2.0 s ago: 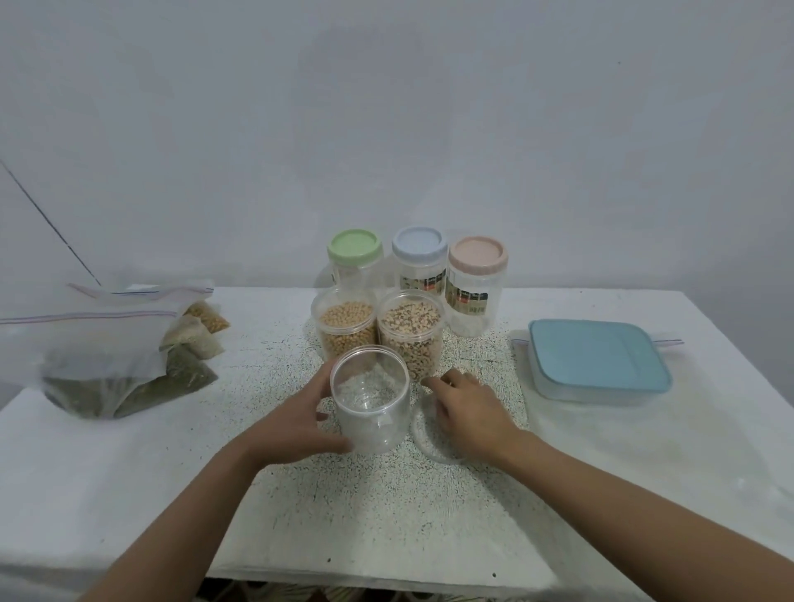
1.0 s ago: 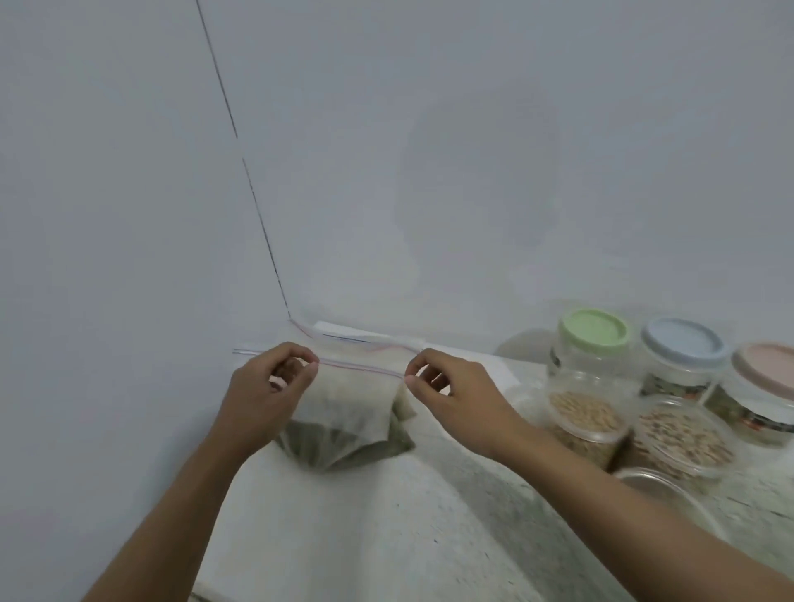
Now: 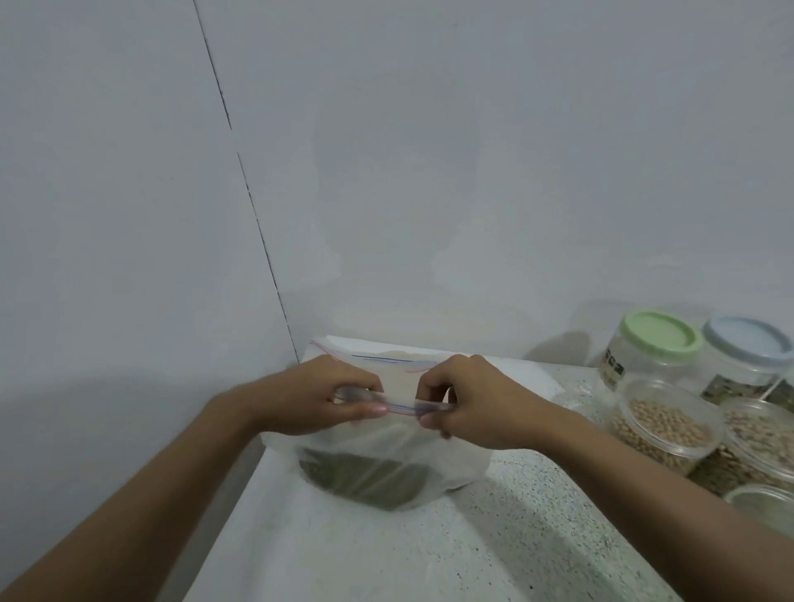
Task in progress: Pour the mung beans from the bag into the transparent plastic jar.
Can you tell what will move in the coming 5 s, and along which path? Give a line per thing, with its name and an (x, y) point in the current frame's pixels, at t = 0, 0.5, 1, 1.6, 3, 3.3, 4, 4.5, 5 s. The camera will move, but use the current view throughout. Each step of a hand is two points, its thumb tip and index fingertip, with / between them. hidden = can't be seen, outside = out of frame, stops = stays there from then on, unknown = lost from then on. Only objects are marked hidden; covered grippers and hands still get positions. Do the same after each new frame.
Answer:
clear zip bag of green mung beans: (378, 453) (415, 463) (533, 493) (581, 521) (589, 498) (600, 517) (581, 510) (635, 495) (632, 449)
left hand: (388, 403)/(373, 414) (450, 380)/(445, 399) (552, 375)/(552, 398) (584, 419)/(582, 427) (530, 440)/(536, 449) (549, 456)/(563, 464) (534, 398)/(540, 409) (538, 368)/(538, 371) (529, 350)/(538, 355)
right hand: (421, 416)/(427, 417) (490, 362)/(486, 366) (551, 346)/(550, 315) (586, 419)/(585, 414) (622, 403)/(612, 408) (564, 359)/(605, 417) (597, 372)/(619, 396) (654, 330)/(644, 355) (636, 315)/(650, 335)

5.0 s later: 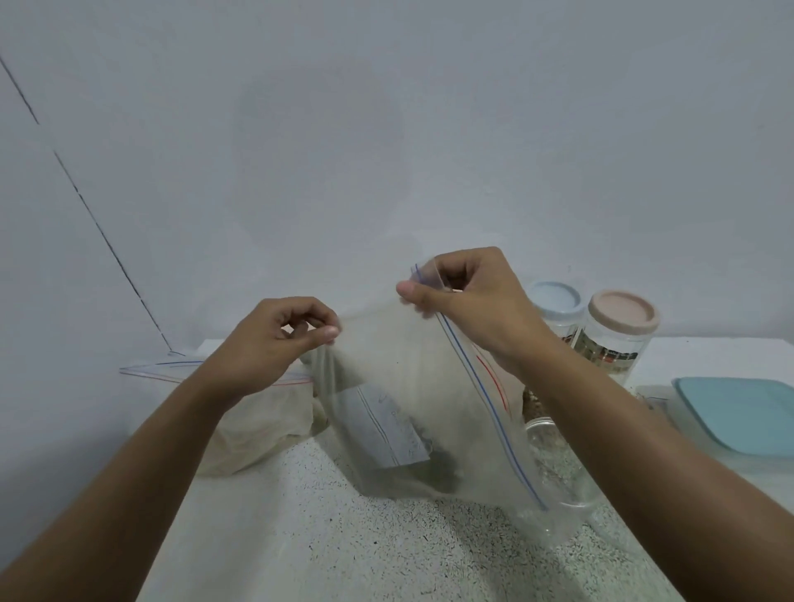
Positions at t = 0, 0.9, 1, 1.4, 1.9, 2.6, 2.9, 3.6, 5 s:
clear zip bag of green mung beans: (419, 403) (417, 391) (415, 392) (413, 391) (416, 383) (434, 315) (445, 310) (467, 313) (489, 322)
left hand: (338, 329)/(342, 332) (314, 321)/(321, 328) (304, 322)/(313, 328) (308, 323)/(311, 339) (308, 307)/(313, 320) (313, 217)/(318, 225) (322, 205)/(329, 214) (344, 199)/(355, 208) (364, 181)/(374, 194)
right hand: (404, 286)/(424, 303) (425, 289)/(426, 304) (428, 291)/(429, 304) (429, 291)/(431, 306) (434, 280)/(435, 294) (495, 193)/(493, 203) (524, 184)/(522, 196) (570, 204)/(570, 214) (642, 233)/(673, 248)

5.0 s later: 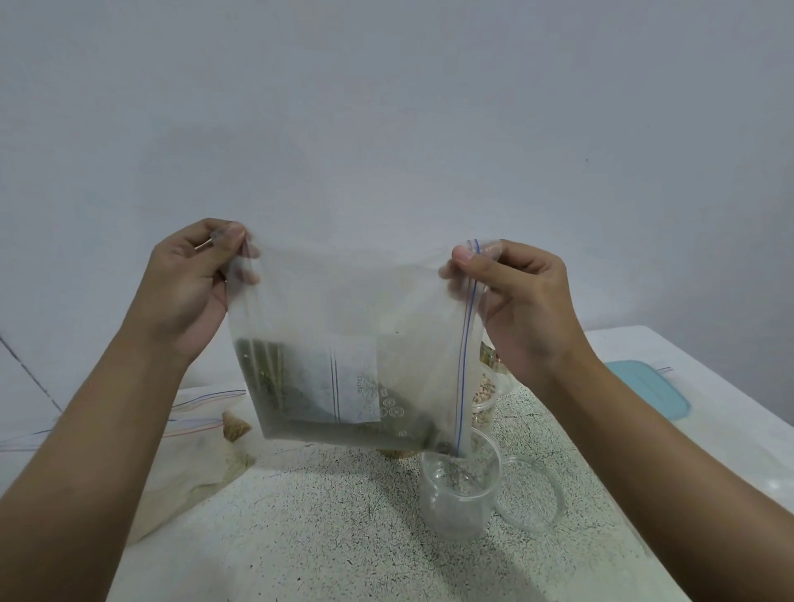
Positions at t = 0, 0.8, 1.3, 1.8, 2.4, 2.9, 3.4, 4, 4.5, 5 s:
left hand: (239, 228)/(248, 239) (236, 227)/(245, 235) (238, 227)/(245, 237) (236, 222)/(242, 233) (237, 218)/(244, 229) (240, 215)/(246, 227) (240, 213)/(249, 224) (238, 209)/(247, 223) stops
right hand: (455, 259)/(468, 270) (454, 257)/(468, 270) (456, 258)/(469, 271) (457, 255)/(474, 271) (458, 253)/(479, 268) (464, 256)/(480, 269) (470, 256)/(479, 266) stops

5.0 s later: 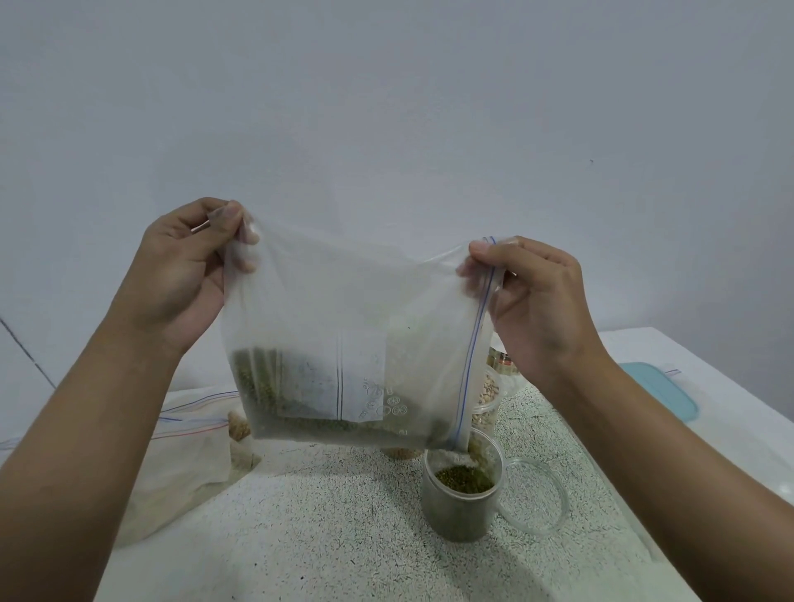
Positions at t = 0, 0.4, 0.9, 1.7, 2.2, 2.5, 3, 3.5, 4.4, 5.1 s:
clear zip bag of green mung beans: (354, 341) (354, 340) (357, 338) (361, 336) (365, 337) (365, 337) (368, 336) stops
left hand: (240, 211)/(247, 224) (241, 210)/(248, 223) (243, 208)/(250, 222) (247, 205)/(253, 221) (252, 205)/(258, 221) (251, 205)/(258, 221) (252, 201)/(261, 217) (252, 200)/(260, 213) (254, 200)/(263, 216) (259, 200)/(266, 216)
right hand: (469, 256)/(475, 265) (469, 256)/(475, 265) (474, 254)/(477, 265) (482, 254)/(481, 266) (484, 254)/(482, 262) (484, 256)/(481, 265) (492, 251)/(488, 262) (495, 251)/(489, 258) (495, 253)/(494, 262) (493, 254)/(494, 263)

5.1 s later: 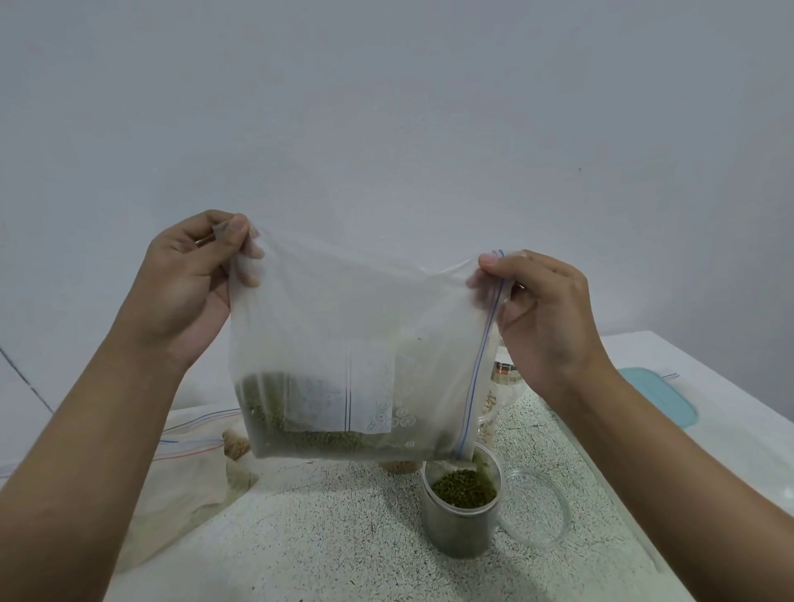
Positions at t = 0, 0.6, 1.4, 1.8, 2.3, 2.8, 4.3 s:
clear zip bag of green mung beans: (362, 353) (362, 350) (354, 346) (346, 348) (344, 349) (356, 343) (355, 348)
right hand: (480, 268)/(481, 278) (482, 267)/(481, 276) (474, 268)/(474, 278) (467, 269)/(467, 280) (465, 271)/(465, 279) (477, 267)/(478, 273) (478, 274)/(480, 282)

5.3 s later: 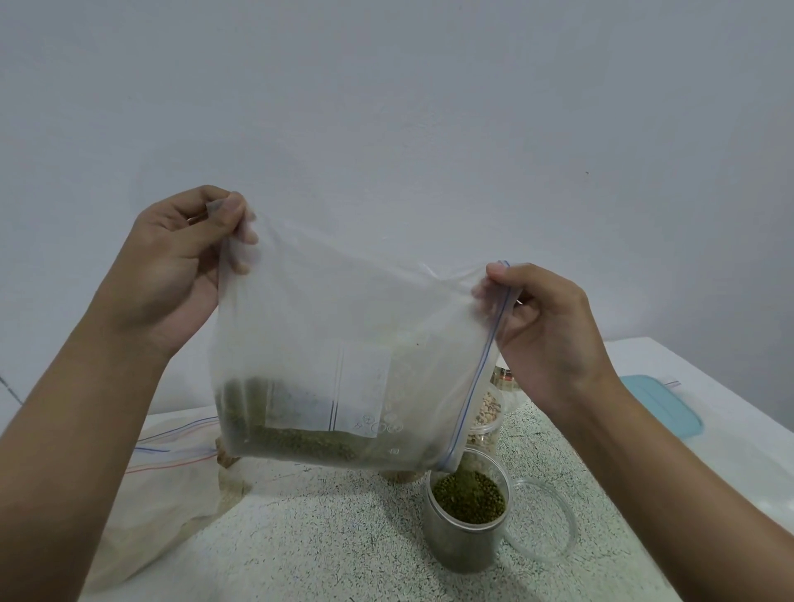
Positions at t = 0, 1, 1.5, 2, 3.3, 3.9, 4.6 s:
clear zip bag of green mung beans: (352, 354) (364, 362) (378, 351) (362, 351) (379, 360) (375, 348) (343, 365)
left hand: (242, 200)/(255, 220) (251, 207)/(259, 226) (271, 205)/(279, 224) (256, 206)/(266, 219) (274, 210)/(285, 226) (273, 205)/(282, 221) (238, 206)/(252, 227)
right hand: (491, 276)/(497, 284) (506, 281)/(514, 292) (514, 273)/(518, 281) (492, 273)/(499, 281) (519, 281)/(527, 292) (502, 272)/(508, 281) (487, 286)/(491, 296)

